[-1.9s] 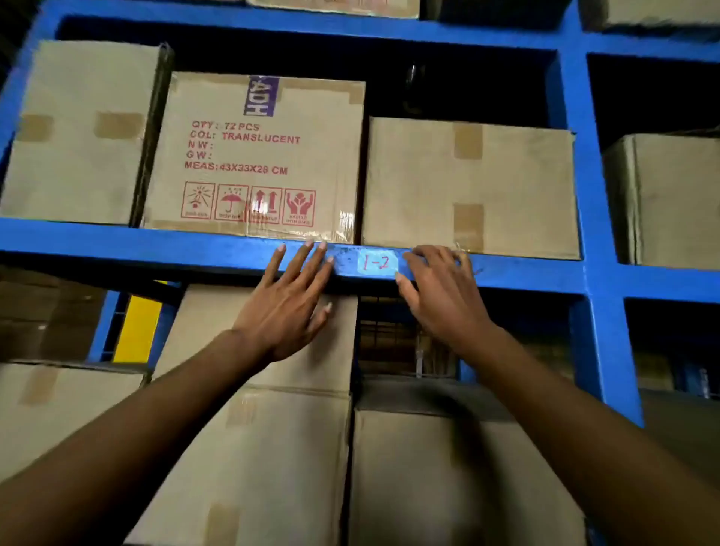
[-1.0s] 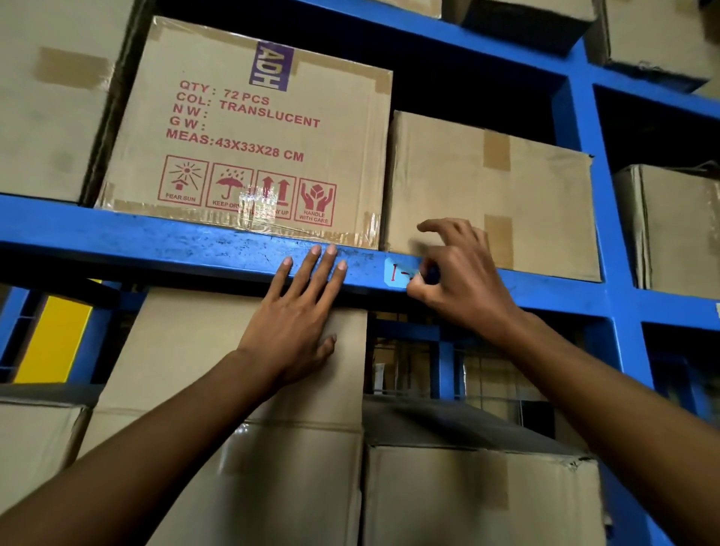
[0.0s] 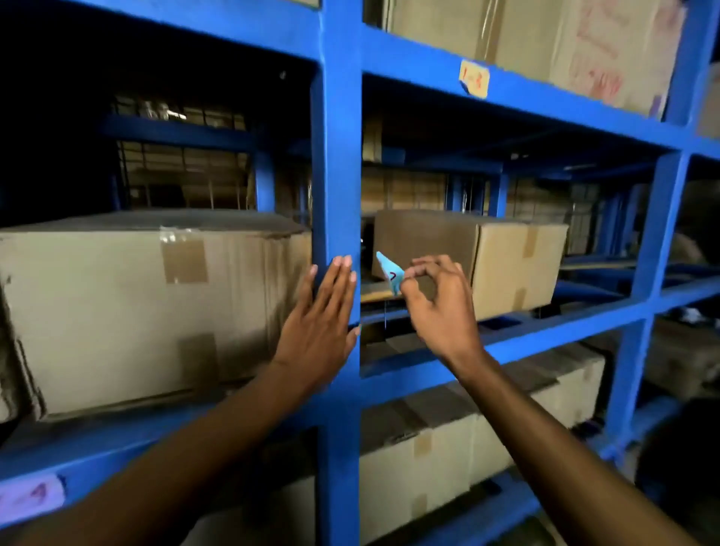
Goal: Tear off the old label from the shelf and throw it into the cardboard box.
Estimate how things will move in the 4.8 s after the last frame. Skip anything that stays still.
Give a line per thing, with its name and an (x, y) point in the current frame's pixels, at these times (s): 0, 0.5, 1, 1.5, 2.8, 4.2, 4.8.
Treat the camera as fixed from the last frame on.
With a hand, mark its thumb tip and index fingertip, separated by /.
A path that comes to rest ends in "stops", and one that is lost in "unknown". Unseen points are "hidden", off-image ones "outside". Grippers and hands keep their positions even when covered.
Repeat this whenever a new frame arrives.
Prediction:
light blue 1-2 label: (390, 272) (380, 525) outside outside stops
purple label: (29, 498) hidden hidden hidden outside outside outside
left hand: (363, 322)/(352, 265) (359, 517)/(359, 456) outside/(354, 513) outside/(355, 514) outside outside/(351, 509) outside/(350, 515)
right hand: (407, 278)/(400, 278) (403, 536)/(400, 534) outside outside (28, 486)/(45, 475) outside outside

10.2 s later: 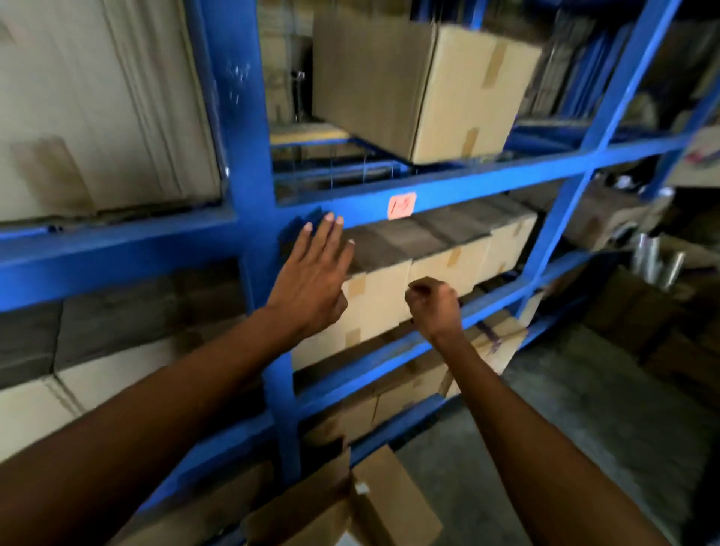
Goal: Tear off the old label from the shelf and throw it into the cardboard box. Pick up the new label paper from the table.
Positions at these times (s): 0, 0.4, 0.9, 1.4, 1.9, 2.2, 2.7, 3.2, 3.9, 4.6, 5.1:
salmon pink 1-5 label: (402, 206) (402, 206) (401, 216) (382, 248) (321, 405) (323, 467) (323, 484) outside hidden hidden hidden
left hand: (341, 293)/(350, 237) (325, 274)/(330, 210) (332, 280)/(334, 211) (325, 299)/(333, 231) (275, 408)/(277, 355) (286, 435)/(282, 380) (277, 430)/(281, 378) (289, 434)/(287, 379) outside/(546, 499) unknown
right hand: (411, 295)/(409, 290) (422, 216)/(422, 206) (403, 213)/(411, 210) (380, 245)/(389, 254) (330, 404)/(335, 408) (328, 471)/(332, 470) (328, 488)/(329, 485) (329, 485)/(328, 485) outside unknown

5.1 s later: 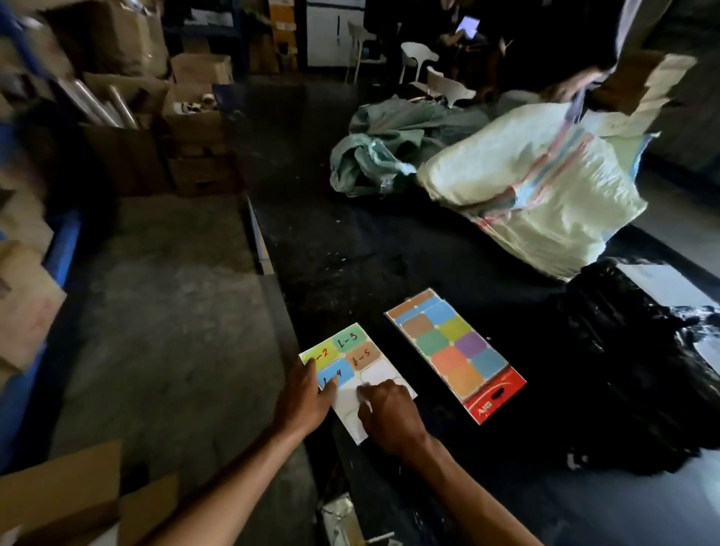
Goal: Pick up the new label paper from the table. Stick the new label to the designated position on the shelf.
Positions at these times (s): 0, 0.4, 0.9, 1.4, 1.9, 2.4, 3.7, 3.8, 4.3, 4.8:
white label backing sheet: (356, 378) (339, 377) outside hidden hidden hidden hidden hidden hidden hidden
lime green 1-2 label: (321, 356) (310, 347) outside hidden hidden hidden hidden hidden hidden hidden
blue 1-4 label: (335, 375) (321, 369) outside hidden hidden hidden hidden hidden hidden hidden
teal 1-3 label: (350, 338) (340, 334) outside hidden hidden hidden hidden hidden hidden hidden
left hand: (336, 375)/(317, 359) (314, 374)/(305, 356) outside unknown
right hand: (368, 396)/(365, 389) (352, 393)/(345, 388) (65, 261)/(60, 242) unknown

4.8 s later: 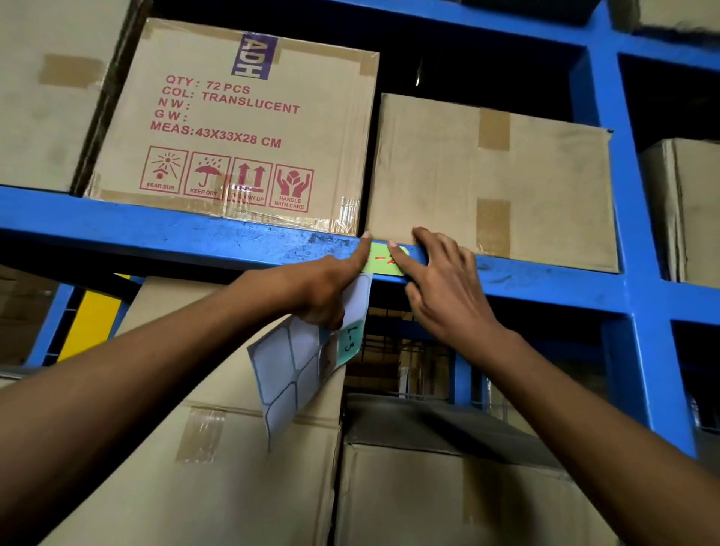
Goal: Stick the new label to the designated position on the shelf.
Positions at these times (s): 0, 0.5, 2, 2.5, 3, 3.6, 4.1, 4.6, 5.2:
white label backing sheet: (309, 355) (288, 375) (305, 396) (412, 455) outside outside outside outside outside
blue 1-4 label: hidden hidden hidden (392, 405) (418, 469) outside outside outside outside
teal 1-3 label: (350, 341) (335, 355) (343, 371) (451, 378) (474, 413) outside outside outside outside
left hand: (340, 318)/(367, 228) (327, 330)/(367, 247) (327, 353)/(363, 263) (405, 380)/(375, 301) (406, 420)/(408, 328) outside outside outside outside
right hand: (409, 279)/(394, 236) (413, 309)/(400, 256) (435, 315)/(414, 263) (474, 385)/(451, 361) (458, 480)/(456, 463) outside outside outside outside

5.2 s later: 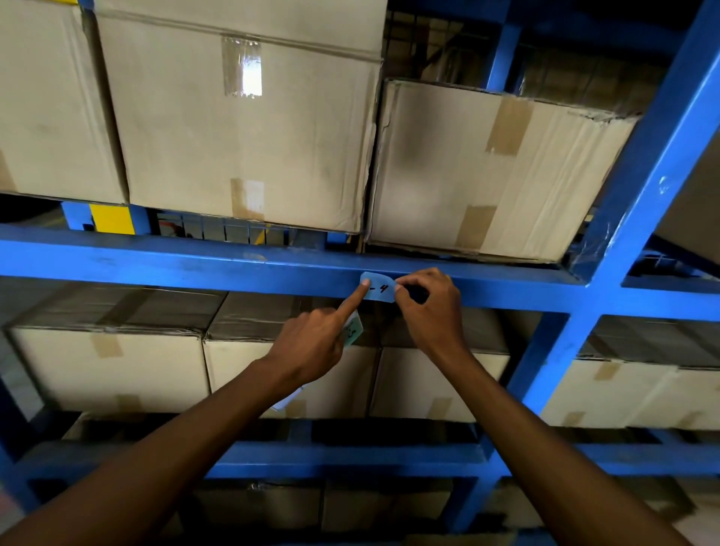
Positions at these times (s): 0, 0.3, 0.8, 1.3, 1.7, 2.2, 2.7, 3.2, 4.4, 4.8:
white label backing sheet: (349, 335) (349, 334) (346, 333) (339, 320) (333, 311) (330, 323) (449, 363) (685, 320) outside outside
teal 1-3 label: (352, 330) (350, 331) (347, 329) hidden hidden hidden (489, 312) outside outside outside
left hand: (349, 330)/(359, 273) (351, 332)/(361, 274) (349, 330)/(361, 272) (337, 322)/(364, 270) (330, 329)/(361, 279) (321, 346)/(355, 292) (441, 311)/(423, 239) (690, 268)/(694, 177) outside outside
right hand: (396, 285)/(395, 281) (396, 281)/(397, 278) (395, 274)/(399, 275) (397, 278)/(403, 263) (384, 295)/(409, 269) (391, 285)/(411, 270) (500, 285)/(492, 278) outside outside outside

